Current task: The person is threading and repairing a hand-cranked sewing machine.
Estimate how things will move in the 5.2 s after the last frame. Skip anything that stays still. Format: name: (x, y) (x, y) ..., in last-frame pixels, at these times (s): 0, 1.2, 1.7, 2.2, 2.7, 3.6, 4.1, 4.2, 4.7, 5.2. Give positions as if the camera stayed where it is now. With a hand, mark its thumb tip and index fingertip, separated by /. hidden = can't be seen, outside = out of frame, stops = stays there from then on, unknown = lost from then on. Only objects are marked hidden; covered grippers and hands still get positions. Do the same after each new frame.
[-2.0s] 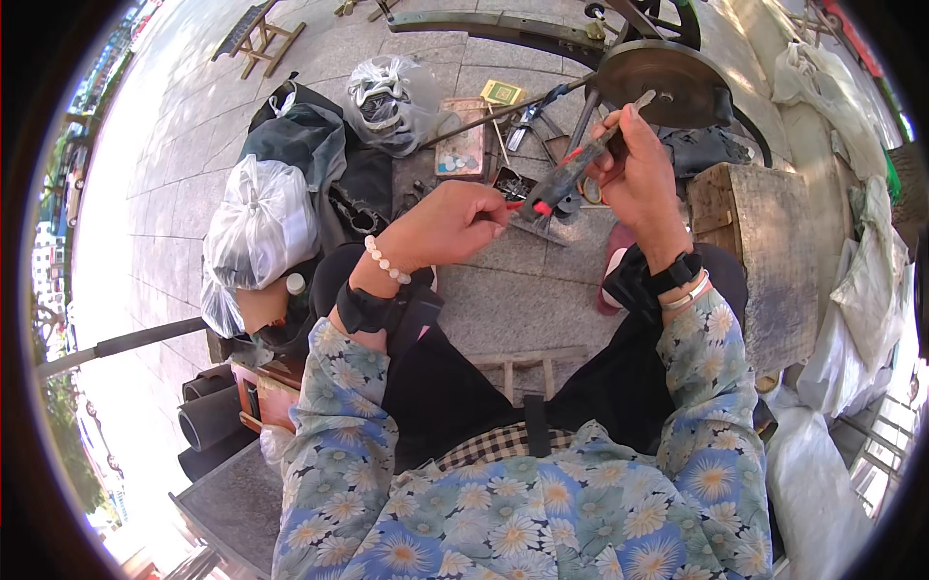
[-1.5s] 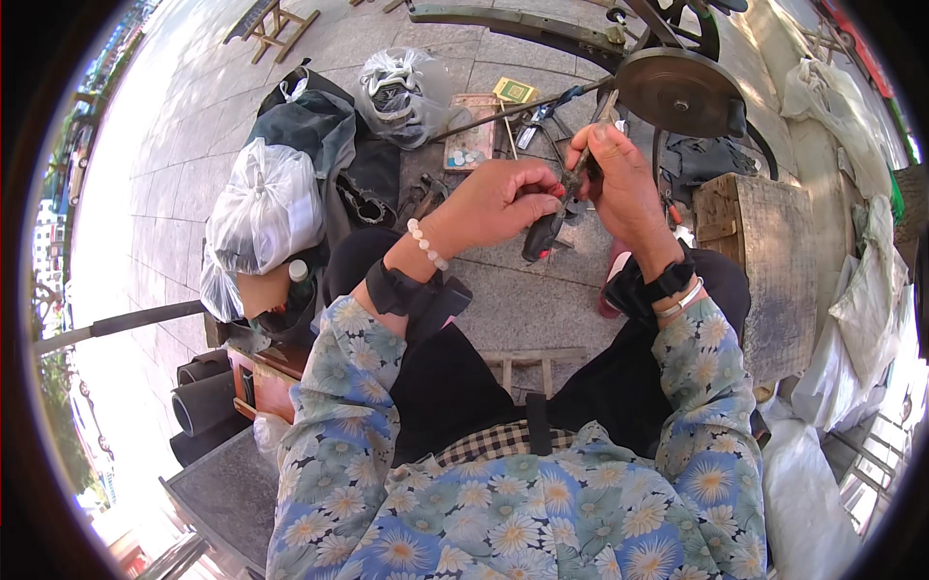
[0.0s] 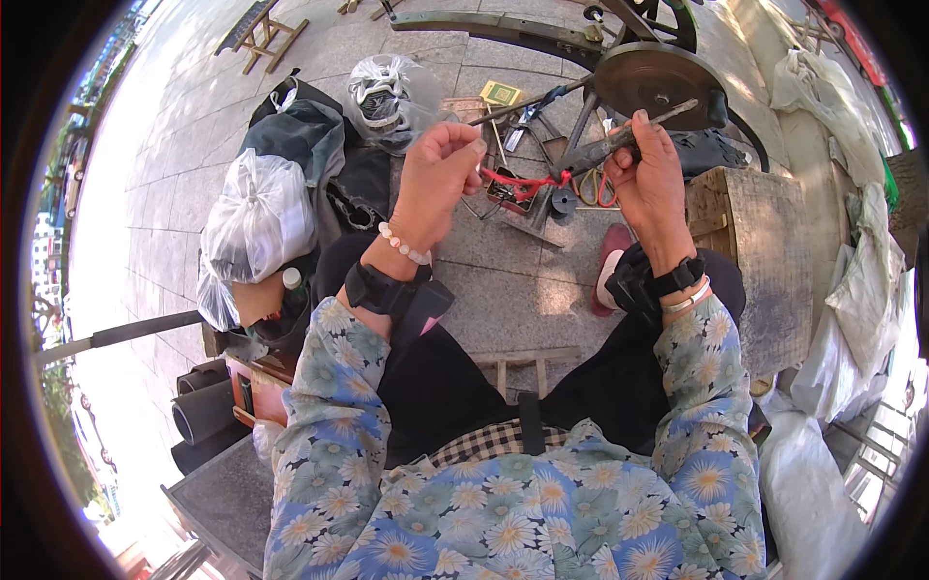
dark-handled awl with red cord: (610, 145) (600, 149) (619, 148) (589, 160) (575, 164) (534, 169) (524, 171) (524, 173) (523, 194) (522, 205)
left hand: (484, 145)/(486, 141) (554, 189)/(558, 158) (505, 176)/(515, 171) (542, 208)/(552, 173) (530, 220)/(541, 169) (536, 173)/(545, 160) (526, 160)/(536, 148) (530, 168)/(542, 157) (534, 160)/(556, 160) (543, 171)/(559, 171)
right hand: (642, 115)/(637, 131) (635, 108)/(635, 135) (660, 108)/(656, 134) (626, 113)/(621, 137) (587, 129)/(594, 151) (599, 118)/(575, 135) (576, 135)/(576, 148) (578, 135)/(581, 147) (598, 128)/(592, 147) (572, 138)/(568, 144)

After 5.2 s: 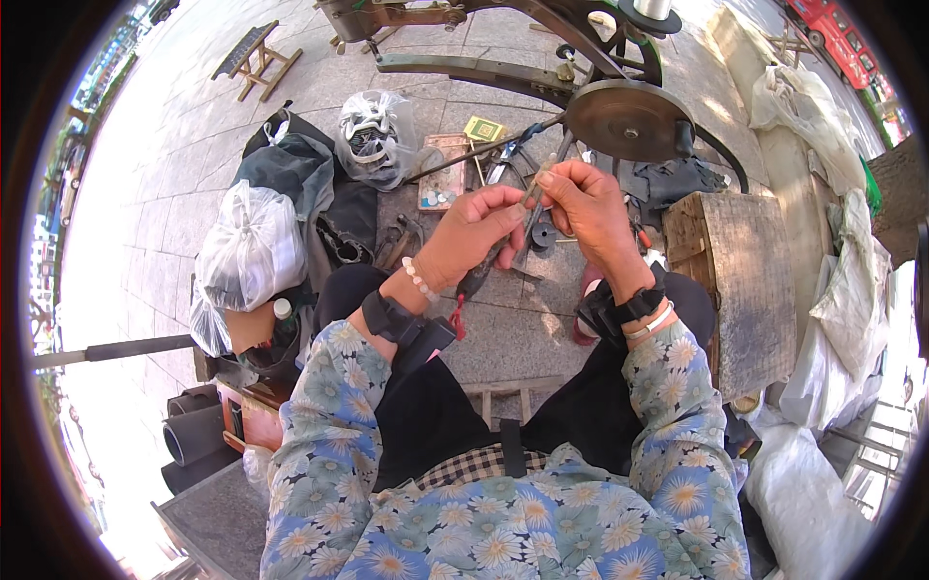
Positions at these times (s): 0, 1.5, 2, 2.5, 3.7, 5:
dark-handled awl with red cord: (499, 242) (495, 238) (508, 236) (503, 234) (480, 212) (473, 206)
left hand: (518, 209)/(534, 209) (510, 199)/(530, 206) (518, 215)/(519, 213) (516, 210)/(515, 210) (487, 192)/(477, 200) (483, 185)/(480, 190)
right hand: (545, 177)/(542, 183) (534, 190)/(526, 185) (530, 194)/(524, 190) (534, 185)/(524, 188) (543, 346)/(538, 346) (495, 41)/(470, 51)

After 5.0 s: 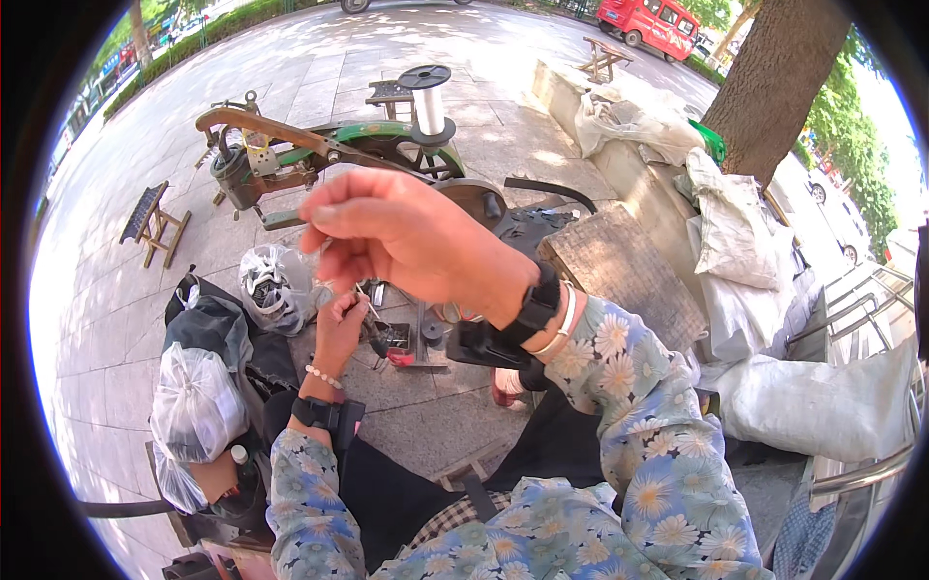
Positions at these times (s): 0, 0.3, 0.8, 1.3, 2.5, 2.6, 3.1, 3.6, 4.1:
dark-handled awl with red cord: (364, 322) (379, 335) (408, 327) (401, 324) (402, 326) (402, 326) (399, 328) (400, 329) (393, 307)
left hand: (367, 303)/(366, 308) (374, 293)/(383, 294) (413, 312)/(421, 327) (398, 302)/(407, 319) (406, 318)/(409, 311) (406, 319)/(409, 312) (400, 319)/(397, 311) (400, 321)/(397, 314) (392, 308)/(387, 300)
right hand: (328, 216)/(320, 222) (400, 130)/(376, 129) (431, 283)/(420, 285) (409, 283)/(404, 287) (407, 296)/(404, 297) (408, 296)/(404, 297) (415, 296)/(415, 298) (420, 298)/(418, 300) (418, 280)/(421, 288)

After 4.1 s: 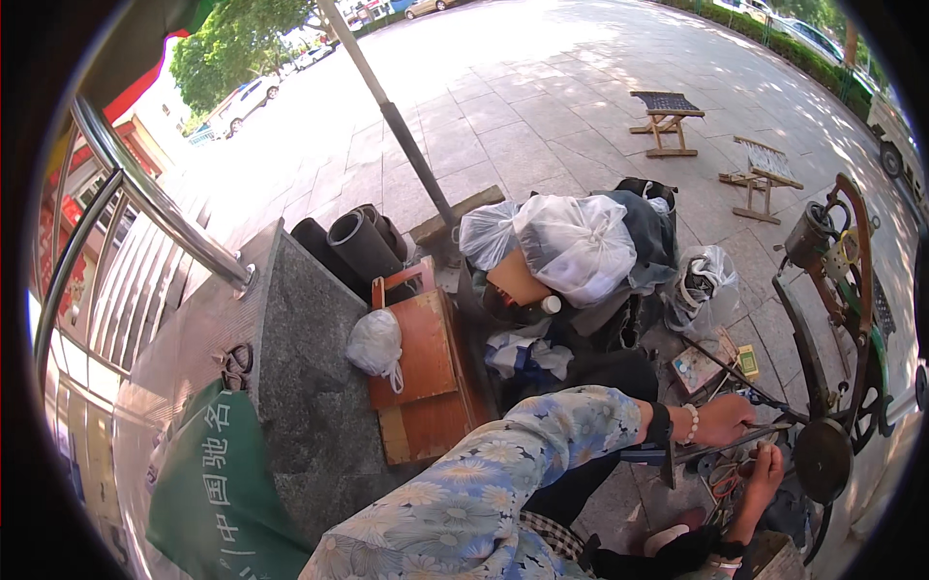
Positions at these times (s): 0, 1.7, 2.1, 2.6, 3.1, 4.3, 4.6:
dark-handled awl with red cord: (740, 432) (724, 427) (722, 427) (726, 415) (720, 409) stops
left hand: (739, 432)/(744, 424) (731, 427)/(739, 415) (732, 425)/(741, 418) (728, 417)/(737, 408) (720, 416)/(732, 406) stops
right hand: (766, 446)/(759, 451) (750, 420)/(747, 423) (750, 418)/(747, 417) (748, 421)/(745, 415) (736, 410)/(732, 416) stops

